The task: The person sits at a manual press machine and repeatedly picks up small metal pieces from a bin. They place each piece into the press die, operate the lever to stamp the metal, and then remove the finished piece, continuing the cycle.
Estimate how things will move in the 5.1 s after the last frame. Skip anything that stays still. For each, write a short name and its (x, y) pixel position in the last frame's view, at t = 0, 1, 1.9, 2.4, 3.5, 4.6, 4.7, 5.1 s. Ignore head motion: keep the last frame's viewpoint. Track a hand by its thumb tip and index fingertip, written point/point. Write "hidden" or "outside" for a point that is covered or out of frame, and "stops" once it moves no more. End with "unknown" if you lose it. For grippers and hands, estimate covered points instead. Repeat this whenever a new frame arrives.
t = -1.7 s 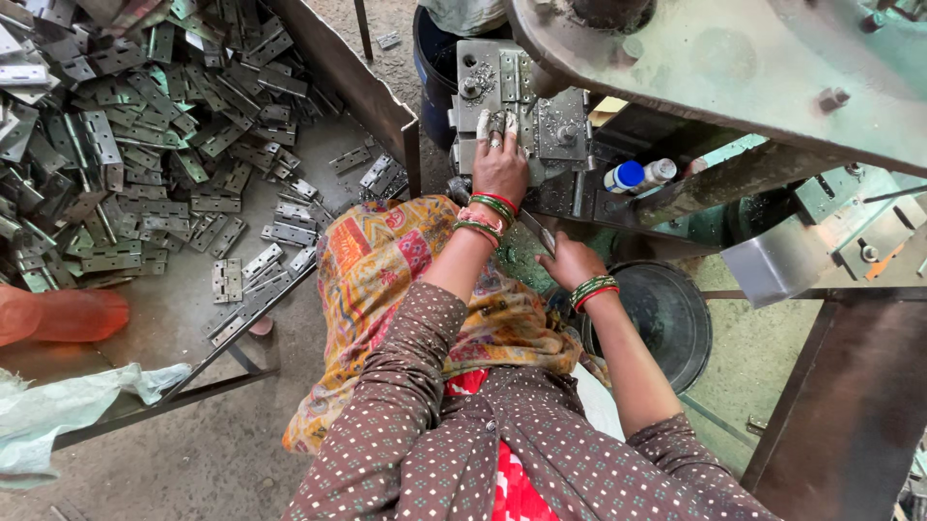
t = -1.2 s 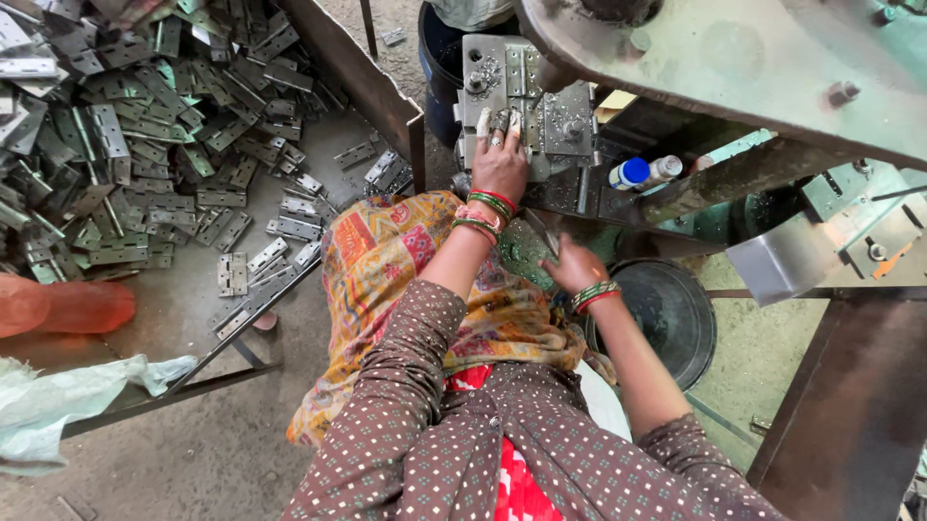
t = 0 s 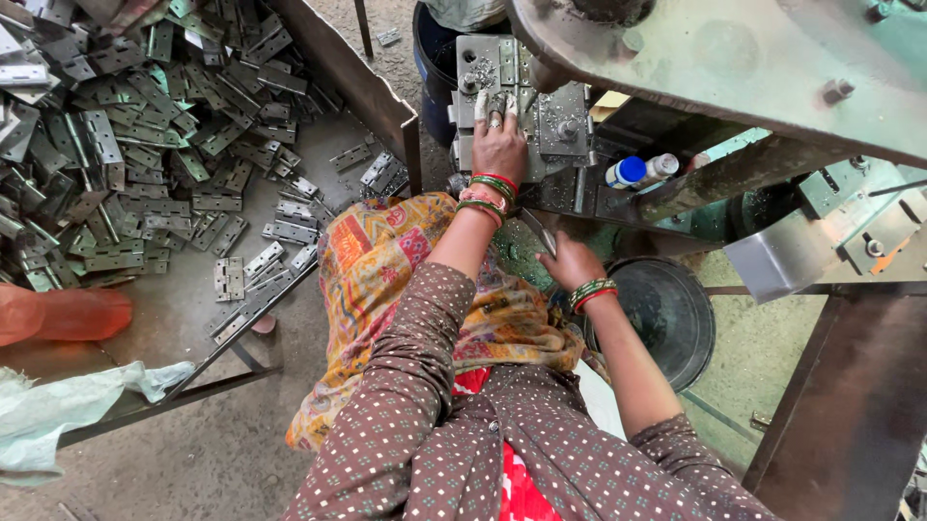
metal press lever handle: (537, 232) (533, 252) (538, 238) (538, 234) (540, 235) (540, 231) (540, 233) (536, 244)
steel hinge: (511, 107) (508, 104) (513, 85) (516, 90) (519, 90) stops
right hand: (538, 258)/(559, 247) (533, 278)/(552, 260) (537, 265)/(556, 256) stops

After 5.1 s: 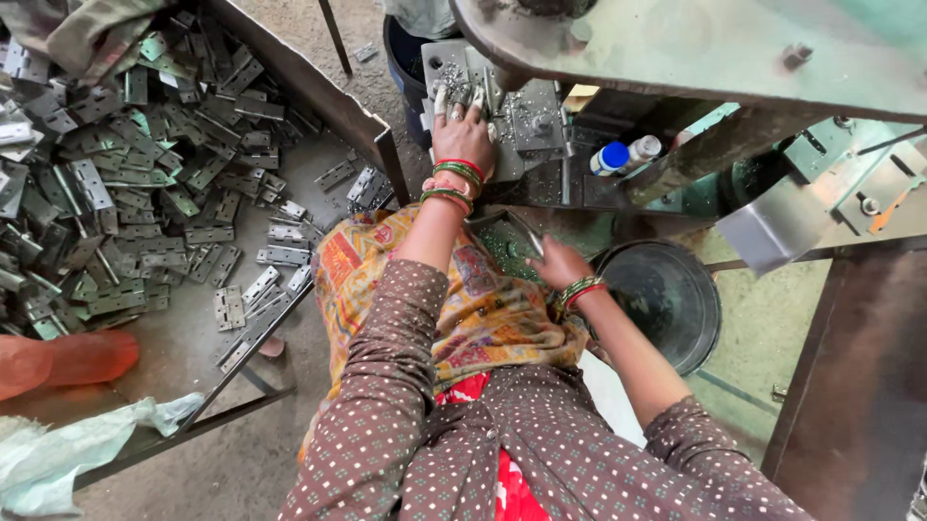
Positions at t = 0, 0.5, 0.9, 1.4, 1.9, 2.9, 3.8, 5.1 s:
metal press lever handle: (526, 236) (523, 243) (532, 218) (536, 220) (535, 216) (530, 219) (530, 226) (529, 240)
steel hinge: (485, 91) (485, 85) (486, 98) (486, 154) (486, 130) (484, 123) (483, 106) (481, 91)
left hand: (483, 131)/(482, 127) (479, 140)/(481, 131) (485, 140)/(483, 136) (493, 174)/(492, 161) (491, 154)/(489, 127) (491, 146)/(485, 142) (488, 139)/(481, 140) (483, 124)/(478, 119)
right hand: (530, 255)/(548, 244) (527, 269)/(539, 258) (550, 217)/(564, 200) (552, 215)/(564, 204) (550, 217)/(561, 204) (542, 226)/(552, 217) (531, 256)/(553, 249) (528, 263)/(548, 259)

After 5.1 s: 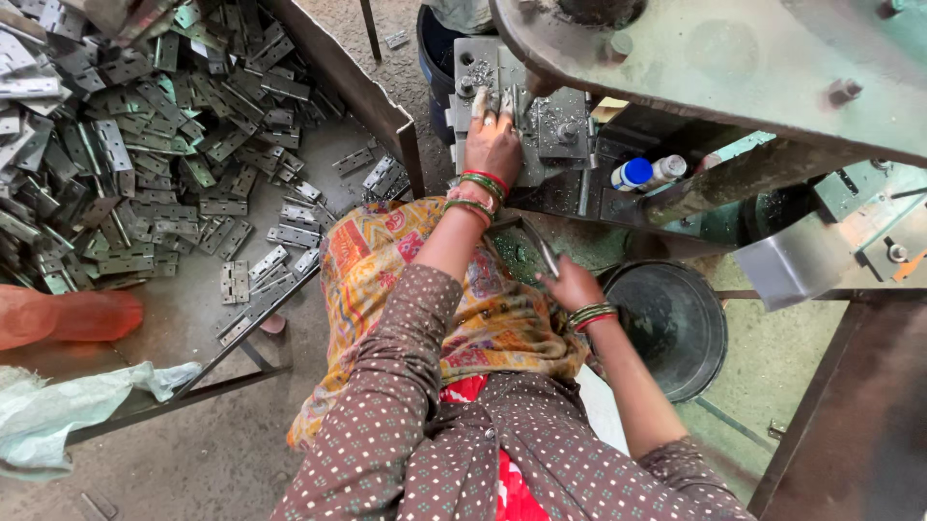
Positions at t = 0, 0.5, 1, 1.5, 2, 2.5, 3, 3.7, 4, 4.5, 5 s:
metal press lever handle: (543, 250) (543, 254) (540, 256) (548, 236) (538, 255) (546, 230) (548, 229) (548, 231) (547, 231) (537, 238) (537, 236)
steel hinge: hidden hidden hidden hidden hidden hidden hidden (260, 202) (320, 213) (494, 168) (503, 150)
left hand: (510, 131)/(506, 126) (513, 129)/(510, 118) (509, 132)/(505, 127) (508, 130)/(509, 129) (516, 130)/(509, 121) (407, 217)/(386, 192) (259, 225)/(243, 208) (257, 217)/(253, 210) (308, 235)/(292, 220) (483, 190)/(467, 166) (511, 181)/(503, 161)
right hand: (540, 273)/(560, 270) (540, 275)/(557, 271) (540, 278)/(555, 275) (543, 262)/(567, 254) (537, 279)/(550, 276) (543, 251)/(562, 234) (549, 254)/(574, 251) (549, 253)/(570, 252) (545, 254)/(570, 248) (536, 259)/(560, 253) (535, 262)/(559, 253)

